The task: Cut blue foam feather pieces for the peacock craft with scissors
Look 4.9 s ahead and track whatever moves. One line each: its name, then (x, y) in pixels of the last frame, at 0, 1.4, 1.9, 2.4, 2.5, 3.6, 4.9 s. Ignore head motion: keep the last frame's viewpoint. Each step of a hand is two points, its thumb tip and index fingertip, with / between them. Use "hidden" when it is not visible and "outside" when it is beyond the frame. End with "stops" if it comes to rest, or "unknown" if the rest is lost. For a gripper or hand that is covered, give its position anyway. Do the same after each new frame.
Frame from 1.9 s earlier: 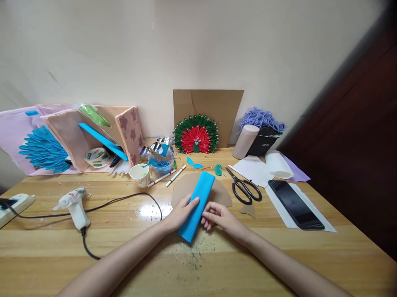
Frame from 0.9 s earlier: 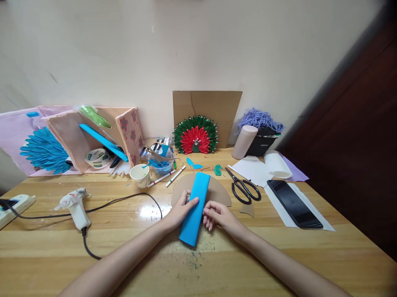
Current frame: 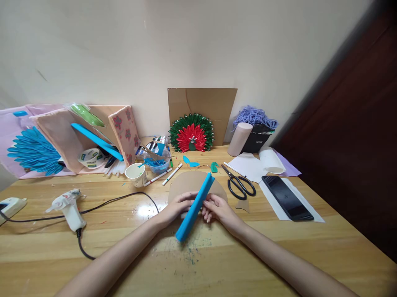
blue crepe paper sheet: (195, 207) (200, 204) (190, 199) (193, 197) (192, 198) (195, 209) (197, 201)
white marker with brown band: (172, 173) (172, 173) (172, 173) (172, 173) (172, 173) (177, 179) (218, 194)
small white marker cap: (165, 182) (165, 182) hidden hidden hidden hidden (160, 192)
right hand: (203, 201)/(203, 204) (211, 193)/(214, 182) (209, 198)/(212, 181) (210, 206)/(204, 197) (211, 212)/(207, 212) (202, 212)/(197, 199) (210, 184)/(211, 184)

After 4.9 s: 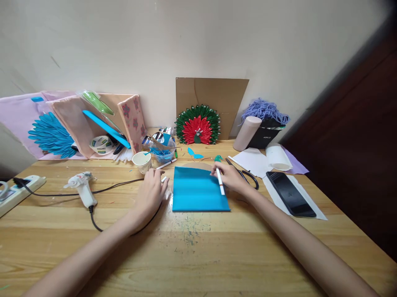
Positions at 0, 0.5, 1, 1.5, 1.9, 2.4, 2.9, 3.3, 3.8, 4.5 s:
blue crepe paper sheet: (198, 190) (215, 175) (214, 172) (199, 182) (197, 181) (196, 186) stops
white marker with brown band: (220, 181) (243, 196) (254, 194) (232, 196) (227, 198) (247, 187) (243, 192) (242, 192) stops
left hand: (168, 178)/(165, 175) (212, 193)/(218, 212) (199, 182)/(195, 176) (183, 184)/(174, 169) (203, 196)/(208, 194) (214, 223)/(219, 207) (216, 231)/(223, 210) stops
right hand: (212, 174)/(213, 175) (222, 185)/(231, 184) (231, 179)/(235, 176) (220, 190)/(231, 187) (219, 194)/(226, 194) (235, 183)/(228, 187) (223, 193)/(231, 197) (223, 193)/(231, 199) (222, 194)/(229, 199) (220, 200)/(230, 205)

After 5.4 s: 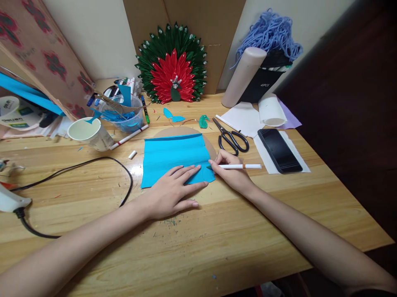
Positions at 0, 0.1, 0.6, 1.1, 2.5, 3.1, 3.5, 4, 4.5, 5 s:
right hand: (209, 162)/(219, 167) (210, 162)/(220, 167) (215, 167)/(224, 169) (211, 168)/(222, 171) (214, 171)/(224, 173) (208, 161)/(215, 166) (208, 165)/(215, 170) (207, 167)/(215, 172) (209, 161)/(217, 168) (210, 161)/(219, 168)

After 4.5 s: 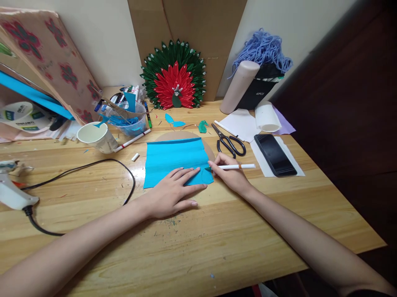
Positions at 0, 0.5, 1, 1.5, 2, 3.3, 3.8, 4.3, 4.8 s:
white marker with brown band: (233, 167) (235, 167) (236, 165) (240, 165) (239, 167) (228, 176) (230, 173) (230, 171) (235, 167)
right hand: (208, 164)/(216, 170) (209, 163)/(218, 170) (213, 165)/(222, 171) (212, 164)/(220, 170) (212, 160)/(215, 164) (205, 170)/(209, 175) (205, 170)/(213, 177) (207, 165)/(213, 172) (212, 161)/(222, 172)

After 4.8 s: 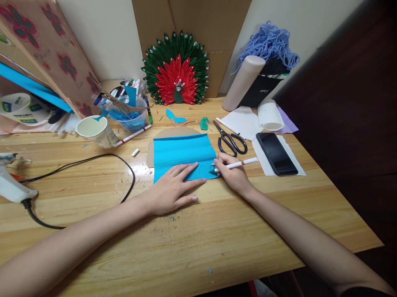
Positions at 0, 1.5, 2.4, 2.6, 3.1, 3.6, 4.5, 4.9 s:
right hand: (213, 158)/(222, 170) (205, 170)/(215, 175) (208, 169)/(218, 173) (210, 166)/(220, 172) (212, 157)/(219, 165) (210, 159)/(217, 167) (212, 160)/(219, 169) (217, 151)/(216, 157)

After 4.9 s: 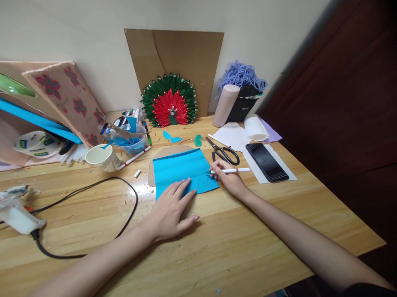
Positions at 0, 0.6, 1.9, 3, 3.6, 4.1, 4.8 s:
white marker with brown band: (230, 171) (220, 188) (220, 192) (221, 188) (227, 188) stops
left hand: (199, 218)/(199, 189) (202, 220)/(203, 194) (201, 219)/(203, 198) (190, 199)/(191, 194) (185, 201)/(190, 194) stops
right hand: (211, 165)/(212, 171) (201, 185)/(202, 183) (202, 193)/(205, 195) (202, 185)/(203, 185) (208, 189)/(210, 188) (205, 185)/(209, 187) (208, 188)/(211, 189)

